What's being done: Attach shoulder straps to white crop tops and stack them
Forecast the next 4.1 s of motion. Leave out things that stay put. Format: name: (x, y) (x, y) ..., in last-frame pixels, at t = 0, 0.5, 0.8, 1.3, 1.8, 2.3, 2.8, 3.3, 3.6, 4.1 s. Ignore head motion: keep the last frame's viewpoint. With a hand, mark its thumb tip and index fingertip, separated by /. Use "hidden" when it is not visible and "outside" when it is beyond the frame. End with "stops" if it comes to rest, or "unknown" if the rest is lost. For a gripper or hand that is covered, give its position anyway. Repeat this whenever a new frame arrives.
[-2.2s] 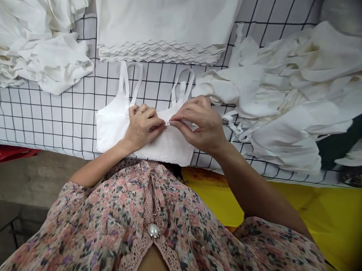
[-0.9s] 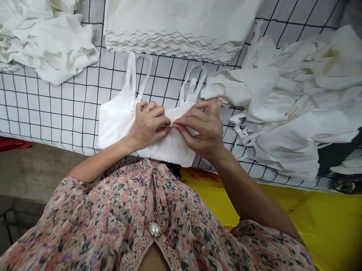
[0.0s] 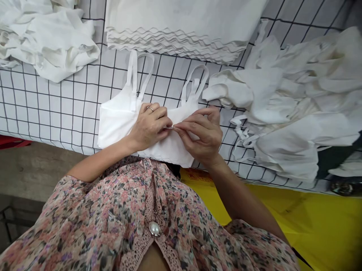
right hand: (174, 127)/(173, 128) (180, 125)/(178, 127) (176, 126)/(174, 128) (175, 130)/(174, 131) (176, 131)/(171, 133) (178, 130)/(172, 132) (180, 131)/(172, 132) (180, 129)/(174, 130) (181, 125)/(176, 130) (174, 123)/(182, 125)

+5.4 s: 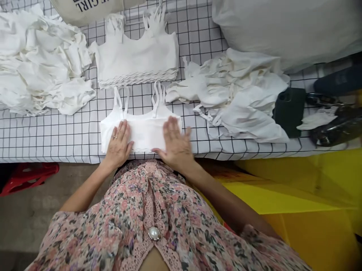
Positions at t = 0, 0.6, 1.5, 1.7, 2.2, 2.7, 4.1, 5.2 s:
white crop top with straps: hidden hidden hidden outside outside outside outside (139, 86)
left hand: (132, 143)/(130, 124) (117, 126)/(106, 107) unknown
right hand: (149, 146)/(159, 122) (232, 75)/(238, 61) unknown

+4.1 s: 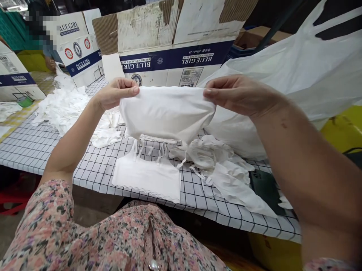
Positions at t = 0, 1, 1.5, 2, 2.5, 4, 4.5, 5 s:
white crop top with straps: (167, 113) (159, 141) (156, 150) (154, 171) (154, 178) (152, 179) (150, 174) (150, 174)

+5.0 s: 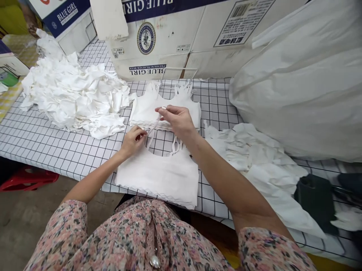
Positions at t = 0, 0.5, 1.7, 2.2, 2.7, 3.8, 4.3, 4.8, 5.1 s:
white crop top with straps: (158, 175) (156, 178) (161, 177) (161, 179) (161, 180) (163, 181) (162, 175) stops
left hand: (147, 135)/(147, 136) (152, 136)/(147, 139) (143, 164)/(140, 164) (143, 164)/(141, 166) (143, 165)/(142, 166) (142, 165)/(143, 167) (143, 161)/(142, 163) (137, 156)/(134, 158) (136, 163)/(136, 156)
right hand: (156, 111)/(157, 113) (151, 137)/(141, 133) (144, 159)/(145, 161) (143, 163)/(143, 166) (143, 163)/(143, 165) (147, 163)/(150, 169) (144, 148)/(147, 150) (147, 131)/(146, 134) (146, 141)/(141, 131)

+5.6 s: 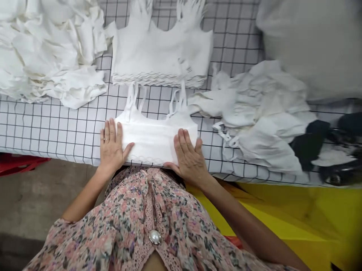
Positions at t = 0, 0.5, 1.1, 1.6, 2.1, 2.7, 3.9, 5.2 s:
white crop top with straps: (154, 141) (150, 140) (151, 141) (152, 142) (161, 145) (159, 145) (154, 143) (151, 144)
left hand: (133, 144)/(121, 121) (159, 124)/(162, 118) (181, 79)/(181, 85) (205, 45)/(198, 48) (238, 79)/(211, 84) (217, 90)/(193, 104) (154, 131)/(154, 126) (162, 133)/(163, 139)
right hand: (163, 161)/(174, 135) (186, 81)/(182, 86) (187, 74)/(186, 77) (190, 89)/(188, 94) (215, 70)/(209, 66) (198, 104)/(189, 104) (179, 121)/(178, 124) (168, 137)/(170, 139)

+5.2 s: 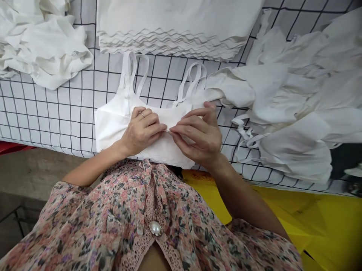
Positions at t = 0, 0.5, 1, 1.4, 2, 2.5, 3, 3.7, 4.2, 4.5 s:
white crop top with straps: (147, 136) (147, 135) (147, 134) (147, 134) (149, 136) (151, 136) (152, 134) (149, 150) stops
left hand: (161, 125)/(163, 130) (162, 126)/(163, 130) (163, 126)/(164, 131) (163, 126)/(164, 131) (163, 127)/(163, 128) (164, 123)/(159, 121) (157, 120)/(154, 106) (135, 132)/(130, 105) (112, 126)/(87, 100) (107, 118)/(94, 90)
right hand: (168, 131)/(171, 134) (170, 131)/(168, 134) (170, 133)/(169, 135) (170, 132)/(167, 133) (171, 123)/(173, 131) (182, 92)/(190, 89) (195, 55)/(192, 54) (143, 142)/(162, 113) (185, 138)/(206, 114) (322, 117)/(314, 122)

